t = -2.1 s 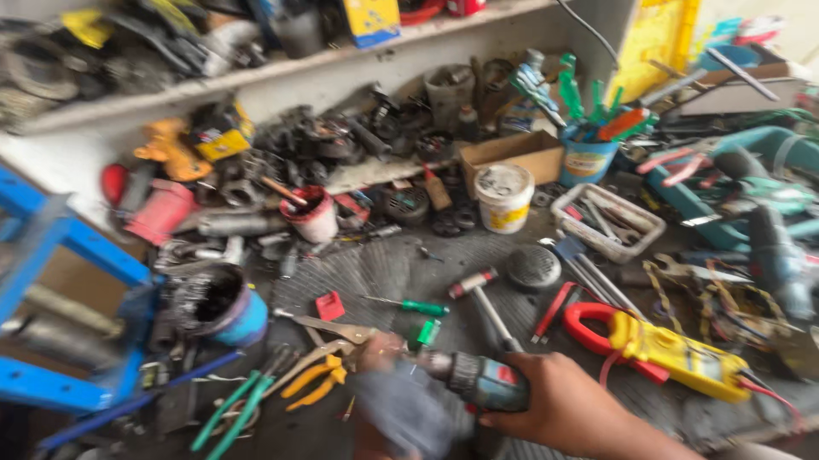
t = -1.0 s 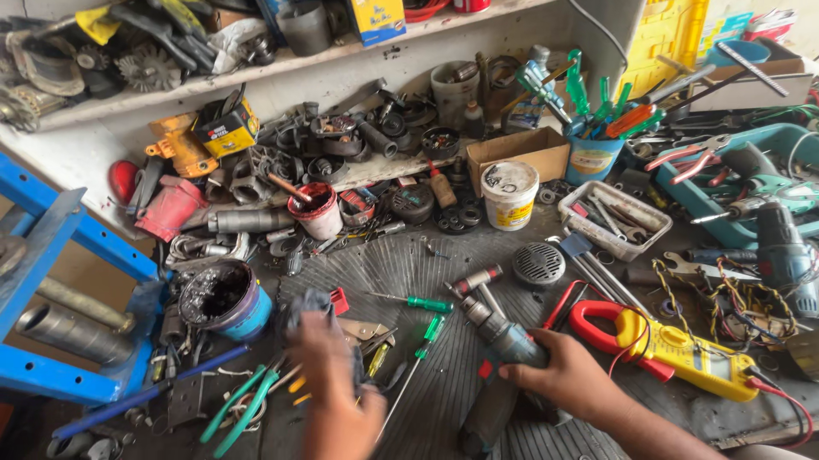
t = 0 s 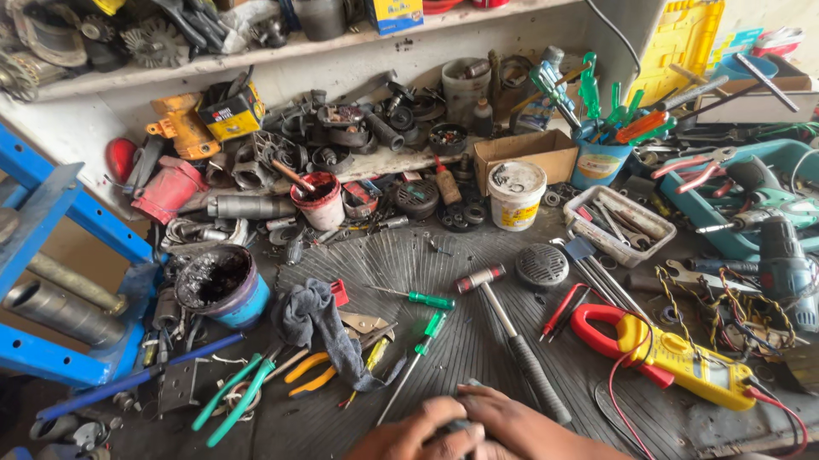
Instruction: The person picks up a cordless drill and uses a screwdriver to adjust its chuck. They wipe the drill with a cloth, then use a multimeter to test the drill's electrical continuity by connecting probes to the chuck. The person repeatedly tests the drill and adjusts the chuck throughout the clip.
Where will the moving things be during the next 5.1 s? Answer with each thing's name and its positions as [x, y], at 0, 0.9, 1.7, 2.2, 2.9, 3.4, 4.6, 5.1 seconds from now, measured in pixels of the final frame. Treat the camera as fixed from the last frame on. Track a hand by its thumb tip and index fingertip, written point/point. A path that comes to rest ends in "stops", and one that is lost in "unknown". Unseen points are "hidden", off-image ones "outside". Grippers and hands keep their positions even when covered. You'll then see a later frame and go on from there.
teal cordless drill: [458, 437] outside [518, 402] [484, 329] [477, 337] stops
black drill battery: hidden hidden [446, 411] [432, 390] stops
yellow clamp meter: [671, 354] [671, 354] [671, 354] [671, 354] [663, 350] [633, 275] [584, 392] [585, 319]
red test probe: [559, 310] [559, 310] [559, 310] [559, 310] [559, 310] [559, 310] [157, 403] [140, 408]
red-headed mallet: [507, 326] [507, 326] [507, 326] [531, 305] [527, 283] stops
left hand: [454, 453]/[470, 431] [428, 454]/[442, 434] [465, 433]/[453, 387] [444, 415]/[429, 357] [471, 431]/[466, 386] [484, 420]/[474, 383] [215, 375]/[176, 355] [133, 388]/[78, 376]
right hand: [472, 449]/[445, 406] [458, 457]/[447, 439] [496, 391]/[510, 321] [482, 389]/[450, 368] [665, 384]/[644, 311] [625, 293]/[651, 260] [564, 404]/[564, 384] [573, 304]/[566, 300]

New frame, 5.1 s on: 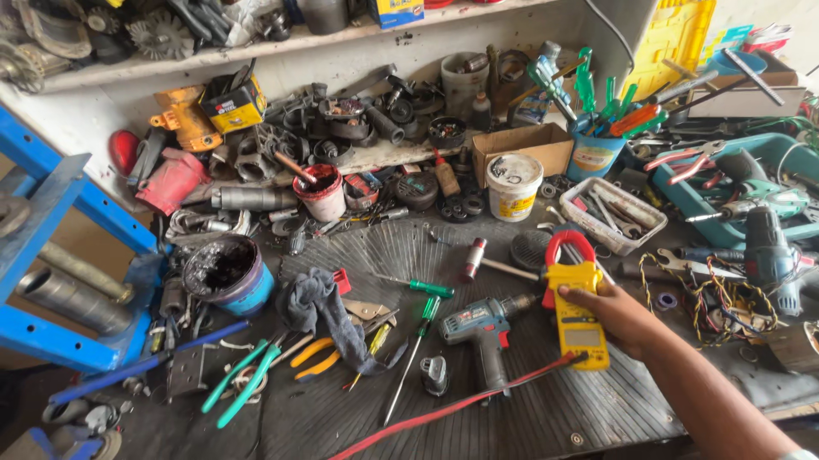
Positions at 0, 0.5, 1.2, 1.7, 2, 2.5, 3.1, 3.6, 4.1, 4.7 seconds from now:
black drill battery: [434, 374] [434, 374] [434, 374] [413, 332] [412, 365] [420, 363] stops
yellow clamp meter: [577, 307] [575, 341] [547, 314] [507, 291] [515, 304] stops
red test probe: [152, 385] [136, 390] [424, 396] [422, 360] [415, 397] [420, 399] [331, 370] [323, 348] [344, 366] [366, 350]
black test probe: hidden hidden [414, 359] [410, 326] [398, 374] [425, 368] [398, 352] [362, 350] [374, 328] [374, 328]
left hand: [141, 371]/[87, 359] [232, 342]/[188, 317] [445, 414]/[418, 355] [428, 340]/[414, 316] [423, 379]/[412, 352] [436, 383]/[417, 342] [385, 361]/[393, 352] [375, 369]/[368, 336] [357, 351]/[358, 336] [365, 354]/[368, 329]
right hand: [567, 293]/[560, 290] [581, 344]/[602, 333] [554, 321]/[570, 305] [516, 294]/[524, 283] [526, 307]/[527, 295] [534, 306]/[527, 297] [531, 311]/[530, 296] [534, 306]/[527, 297] [529, 305]/[534, 300] [537, 303]/[535, 287]

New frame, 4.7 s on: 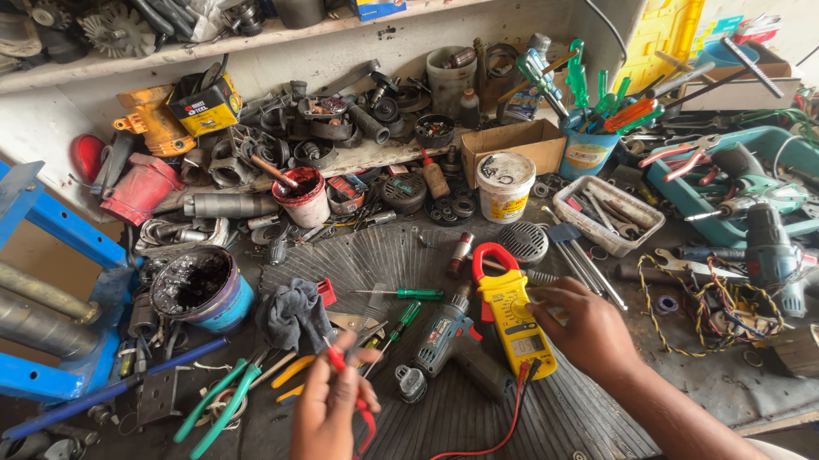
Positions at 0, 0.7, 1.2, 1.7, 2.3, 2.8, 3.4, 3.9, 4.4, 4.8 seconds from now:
black drill battery: [411, 382] [411, 382] [411, 382] [411, 382] [411, 382] [410, 383] [411, 388] [449, 421] stops
red test probe: [347, 379] [332, 395] [176, 373] [345, 386] [367, 380] [368, 375] [376, 355] [418, 369] [422, 388] [431, 406]
black test probe: [361, 342] [521, 347] [516, 343] [532, 345] [519, 353] [501, 370] [501, 369] [491, 390] [485, 397] [482, 412]
left hand: [351, 371]/[354, 344] [348, 396]/[337, 364] [201, 372]/[212, 353] [377, 377]/[384, 367] [394, 377]/[392, 367] [394, 373]/[392, 368] [400, 366]/[408, 371] [444, 400]/[451, 398] [447, 409]/[449, 397] [448, 419]/[458, 401]
right hand: [533, 311]/[529, 293] [523, 363]/[498, 345] [535, 332]/[514, 313] [545, 338]/[542, 319] [518, 360]/[505, 353] [501, 376]/[487, 367] [495, 378]/[480, 369] [488, 404]/[478, 396] [482, 411]/[472, 399] [479, 420]/[466, 402]

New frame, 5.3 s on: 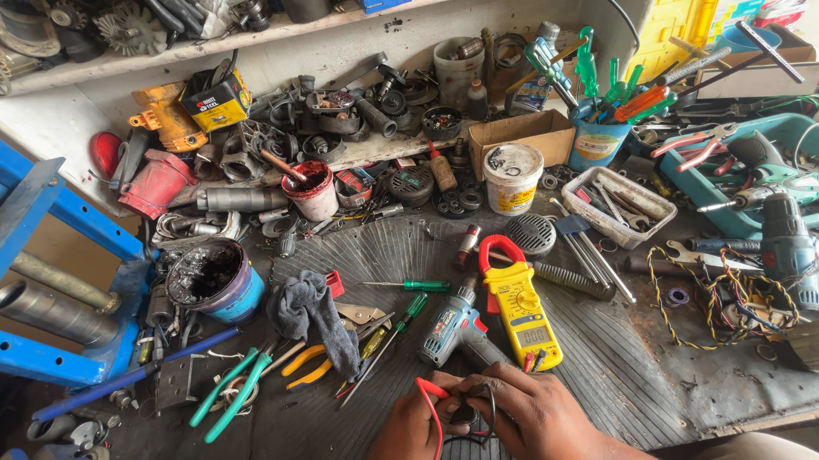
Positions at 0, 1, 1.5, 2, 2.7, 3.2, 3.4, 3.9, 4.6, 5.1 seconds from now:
teal cordless drill: [453, 328] [453, 328] [453, 328] [453, 328] [448, 330] [458, 287] [498, 266] [500, 280] [501, 294] [514, 324]
black drill battery: [461, 414] [455, 416] [476, 426] [482, 417] [490, 406] [430, 354] [440, 362] [439, 358] [431, 386] [421, 379]
red test probe: [433, 388] [412, 374] [445, 429] [298, 311] [347, 311] stops
black test probe: [476, 391] [451, 385] [439, 382] [320, 314] [354, 291] stops
left hand: [456, 403]/[464, 390] [444, 393]/[457, 397] [446, 419]/[454, 386] [313, 325]/[319, 310] [493, 421]/[472, 374] [440, 374]/[432, 347] [449, 379]/[432, 344] [458, 367]/[426, 316] [465, 405]/[435, 325] [439, 395]/[434, 339]
right hand: [480, 408]/[469, 389] [462, 457]/[448, 444] [467, 436]/[468, 418] [468, 450]/[454, 421] [460, 360]/[480, 294] [462, 306]/[478, 271] [492, 275]/[478, 265] [488, 296]/[471, 271] [486, 355]/[467, 296] [503, 307]/[500, 290]

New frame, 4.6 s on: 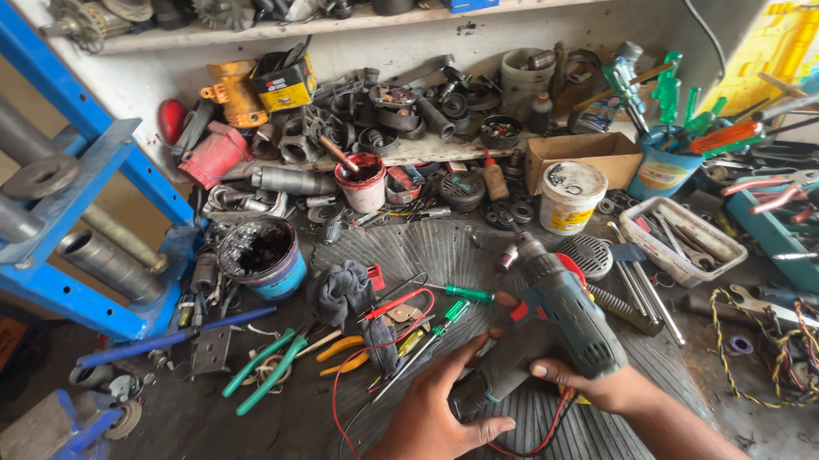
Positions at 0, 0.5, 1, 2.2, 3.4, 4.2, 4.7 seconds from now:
teal cordless drill: [558, 313] [565, 346] [562, 351] [572, 349] [507, 398] stops
black drill battery: [471, 396] [460, 387] [451, 397] [447, 400] hidden hidden hidden
left hand: [506, 421]/[482, 334] [477, 406]/[480, 348] [475, 408]/[456, 337] [442, 374]/[440, 341] [463, 427]/[472, 373] [459, 394]/[470, 365] [461, 392]/[469, 365]
right hand: [531, 373]/[514, 310] [551, 326]/[545, 309] [547, 326]/[543, 319] [553, 347]/[554, 329] [499, 367]/[516, 354] [487, 397]/[500, 345] [485, 411]/[505, 342]

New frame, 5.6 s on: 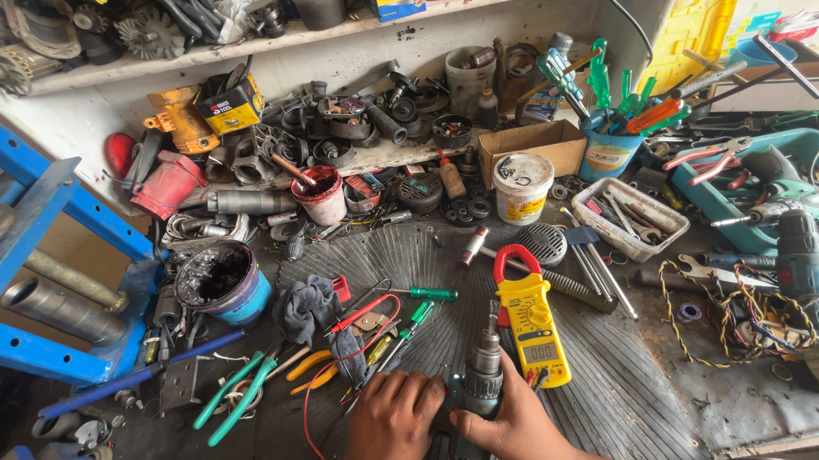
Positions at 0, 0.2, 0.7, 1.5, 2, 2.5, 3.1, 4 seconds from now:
teal cordless drill: [479, 390] [478, 389] [504, 403] [476, 389] [472, 391] stops
left hand: [432, 405]/[435, 379] [432, 399]/[435, 376] [457, 400]/[458, 384] [459, 428]/[453, 386] [458, 408]/[451, 393] [455, 407]/[452, 390] [459, 404]/[451, 395] [456, 404]/[449, 396]
right hand: [457, 419]/[474, 341] [460, 415]/[470, 345] [483, 375]/[495, 391] [443, 404]/[468, 399] [443, 398]/[460, 401] [445, 401]/[463, 399] [440, 409]/[461, 409] [442, 407]/[461, 407]

